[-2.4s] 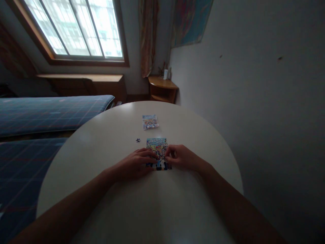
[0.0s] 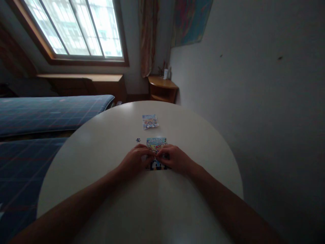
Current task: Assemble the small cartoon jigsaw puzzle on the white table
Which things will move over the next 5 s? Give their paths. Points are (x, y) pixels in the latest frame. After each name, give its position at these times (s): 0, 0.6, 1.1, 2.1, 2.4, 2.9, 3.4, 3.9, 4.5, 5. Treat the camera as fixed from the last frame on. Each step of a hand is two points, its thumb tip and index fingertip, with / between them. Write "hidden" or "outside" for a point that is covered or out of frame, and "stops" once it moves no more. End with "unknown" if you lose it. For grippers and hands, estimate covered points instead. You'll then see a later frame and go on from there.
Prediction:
small jigsaw piece: (138, 140) (138, 140) (138, 140) (138, 141) (139, 141) (154, 147) (165, 153) (163, 156) hidden hidden
left hand: (151, 158)/(155, 156) (152, 159)/(154, 158) (152, 160)/(153, 160) (138, 142)/(142, 140) (137, 140)/(139, 137) (153, 150)/(153, 146) (153, 160)/(158, 158) (153, 163)/(158, 162) stops
right hand: (158, 159)/(156, 159) (158, 162)/(156, 161) (159, 164)/(155, 162) (159, 159)/(154, 155) (159, 158)/(154, 155) (156, 153)/(155, 150) (165, 155)/(165, 157) (168, 158)/(164, 159) (166, 162)/(162, 159) (165, 161)/(162, 160)

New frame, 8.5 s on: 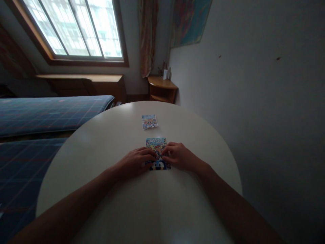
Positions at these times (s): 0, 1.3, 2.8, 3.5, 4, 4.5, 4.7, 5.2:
cartoon jigsaw puzzle: (157, 153) (158, 153) (157, 154) (157, 154) (157, 154) (157, 152) (161, 147) (183, 124)
left hand: (153, 164)/(157, 162) (151, 165)/(152, 147) (144, 152)/(143, 141) (146, 154)/(145, 141) (147, 161)/(148, 146) (136, 147)/(135, 140) (137, 147)/(136, 140) (139, 145)/(139, 138)
right hand: (164, 158)/(162, 157) (161, 161)/(160, 145) (169, 148)/(168, 140) (170, 148)/(169, 139) (170, 148)/(169, 140) (140, 188)/(134, 169) (150, 165)/(145, 161) (179, 133)/(174, 133)

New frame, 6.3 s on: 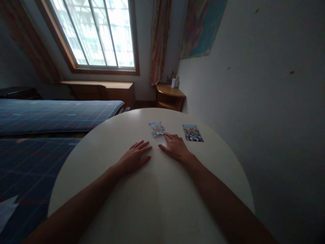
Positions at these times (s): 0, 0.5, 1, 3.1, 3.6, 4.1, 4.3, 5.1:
cartoon jigsaw puzzle: (192, 133) (192, 133) (192, 133) (187, 131) (184, 141) (166, 158) (163, 160) (161, 156)
small cartoon picture packet: (157, 129) (171, 130) (156, 128) stops
right hand: (160, 145)/(164, 135) (170, 143)/(178, 136) (170, 159)/(171, 148) (183, 138)/(187, 133) (181, 154)/(184, 147) (171, 178)/(172, 164) (163, 175)/(167, 160) (170, 170)/(172, 144)

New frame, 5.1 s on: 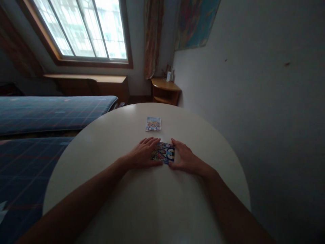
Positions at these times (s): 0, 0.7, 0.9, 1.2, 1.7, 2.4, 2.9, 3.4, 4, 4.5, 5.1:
cartoon jigsaw puzzle: (160, 152) (160, 155) (159, 155) (157, 158) (156, 157) (155, 159) (156, 161) (158, 163) (159, 164) stops
left hand: (162, 163)/(162, 140) (160, 169)/(163, 140) (159, 168)/(163, 140) (156, 153)/(161, 142) (155, 149)/(158, 143) (154, 148)/(155, 149) (155, 148)/(156, 151) (159, 149)/(160, 149) (159, 147)/(160, 148) (157, 147)/(157, 147) (162, 144)/(158, 145)
right hand: (170, 165)/(170, 140) (165, 166)/(164, 141) (164, 163)/(164, 142) (163, 160)/(163, 144) (161, 146)/(160, 146) (162, 148)/(161, 146) (162, 150)/(161, 148) (165, 148)/(164, 144) (162, 148)/(161, 145) (166, 146)/(164, 145) (161, 147)/(162, 144)

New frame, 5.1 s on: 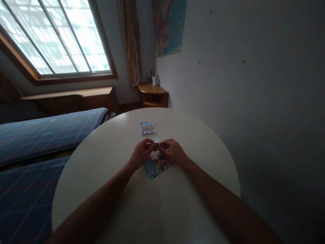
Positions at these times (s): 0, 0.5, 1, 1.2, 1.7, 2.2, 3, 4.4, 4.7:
cartoon jigsaw puzzle: (158, 164) (158, 164) (158, 164) (158, 164) (158, 164) (158, 164) (159, 165) (162, 169) (163, 169)
small jigsaw piece: (156, 145) (157, 144) (156, 144) (154, 143) (150, 148) stops
left hand: (157, 144)/(154, 145) (157, 144)/(154, 145) (157, 145)/(153, 146) (155, 143)/(152, 145) (149, 152)/(147, 150) (149, 154)/(149, 150) (152, 150)/(155, 149) (161, 164)/(161, 154) (161, 161)/(161, 157)
right hand: (158, 147)/(158, 144) (159, 146)/(158, 145) (156, 147)/(157, 146) (157, 147)/(158, 148) (161, 146)/(160, 144) (164, 150)/(163, 144) (162, 148)/(161, 148) (164, 158)/(162, 156) (163, 152)/(161, 149)

